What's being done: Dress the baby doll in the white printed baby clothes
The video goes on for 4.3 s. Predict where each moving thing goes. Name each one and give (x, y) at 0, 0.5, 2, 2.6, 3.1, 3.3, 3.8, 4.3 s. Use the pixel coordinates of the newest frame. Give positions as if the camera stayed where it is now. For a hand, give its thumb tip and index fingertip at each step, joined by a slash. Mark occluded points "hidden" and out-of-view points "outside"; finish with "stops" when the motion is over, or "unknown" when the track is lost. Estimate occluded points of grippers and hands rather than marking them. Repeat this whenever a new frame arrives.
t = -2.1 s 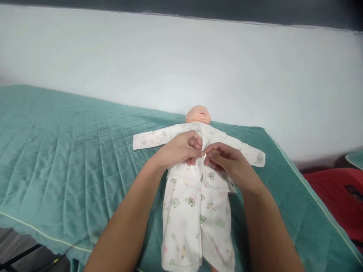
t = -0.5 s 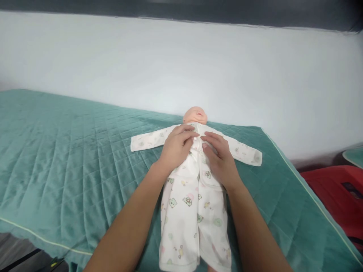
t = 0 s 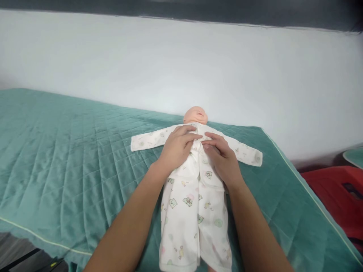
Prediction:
left hand: (191, 139)/(203, 138) (191, 138)/(201, 137) (162, 191)/(161, 194) (163, 190)/(162, 192) (168, 186)/(168, 181) (168, 186)/(169, 179) (164, 189)/(162, 186) (195, 187)/(199, 183)
right hand: (206, 147)/(202, 146) (207, 148)/(207, 139) (193, 181)/(180, 179) (206, 187)/(194, 184) (223, 187)/(224, 175) (225, 186)/(222, 179) (233, 196)/(231, 181) (219, 188)/(209, 183)

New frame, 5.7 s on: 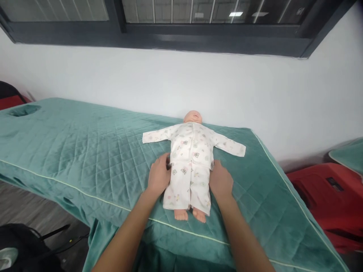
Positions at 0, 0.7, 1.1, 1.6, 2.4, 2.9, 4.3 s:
left hand: (170, 166)/(171, 156) (165, 164)/(164, 158) (172, 164)/(174, 158) (159, 167)/(161, 158) (140, 138)/(142, 129) (143, 143)/(146, 132) (188, 216)/(193, 215)
right hand: (210, 166)/(210, 166) (210, 168)/(210, 166) (208, 171)/(209, 163) (220, 176)/(218, 166) (241, 151)/(244, 146) (237, 150)/(237, 144) (215, 224)/(210, 214)

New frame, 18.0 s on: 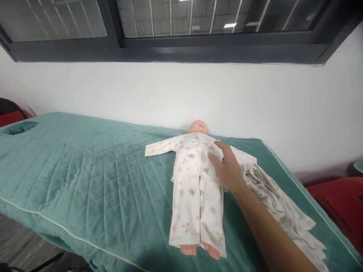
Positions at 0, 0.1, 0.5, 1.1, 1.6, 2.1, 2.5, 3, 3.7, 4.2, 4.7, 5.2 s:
white printed baby shirt: (198, 156) (198, 156) (198, 155) (198, 157) (198, 157) (199, 158) (199, 158) (198, 158) (197, 157) (188, 159) (176, 161) (180, 160)
baby doll: (198, 165) (198, 165) (198, 165) (198, 165) (198, 165) (198, 165) (198, 165) (198, 165) (198, 165) (198, 165) (200, 164) (206, 163)
right hand: (211, 155)/(214, 143) (203, 142)/(206, 134) (202, 140)/(201, 136) (200, 140)/(197, 137) (204, 136)/(201, 133) (205, 136)/(201, 133) (207, 136)/(205, 132) (217, 134)/(214, 132) (228, 151)/(222, 144) (182, 145)/(181, 143) (172, 149)/(171, 145) (181, 140)/(178, 137)

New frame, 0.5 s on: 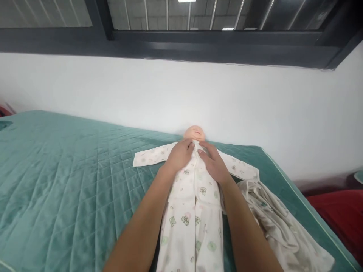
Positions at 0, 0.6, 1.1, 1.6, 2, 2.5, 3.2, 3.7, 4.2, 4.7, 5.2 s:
white printed baby shirt: (195, 168) (195, 170) (195, 170) (197, 172) (196, 173) (195, 171) (193, 168) (183, 169) (170, 172) stops
baby doll: (195, 174) (195, 174) (195, 174) (195, 174) (195, 174) (195, 174) (195, 174) (195, 174) (197, 177) (205, 177) (198, 177)
left hand: (194, 144)/(199, 145) (194, 148)/(199, 143) (199, 150)/(202, 153) (202, 151)/(196, 156) (198, 172)/(194, 172) (187, 152)/(180, 157) (161, 151)/(163, 147) (160, 153)/(157, 151) (159, 152)/(161, 148) (153, 157)/(161, 151) (153, 157)/(159, 146)
right hand: (200, 152)/(199, 145) (198, 152)/(195, 147) (202, 148)/(199, 142) (204, 148)/(199, 143) (206, 147)/(203, 141) (217, 145)/(214, 141) (229, 162)/(222, 153) (177, 156)/(176, 153) (166, 158)/(165, 154) (176, 149)/(173, 146) (172, 152)/(169, 148)

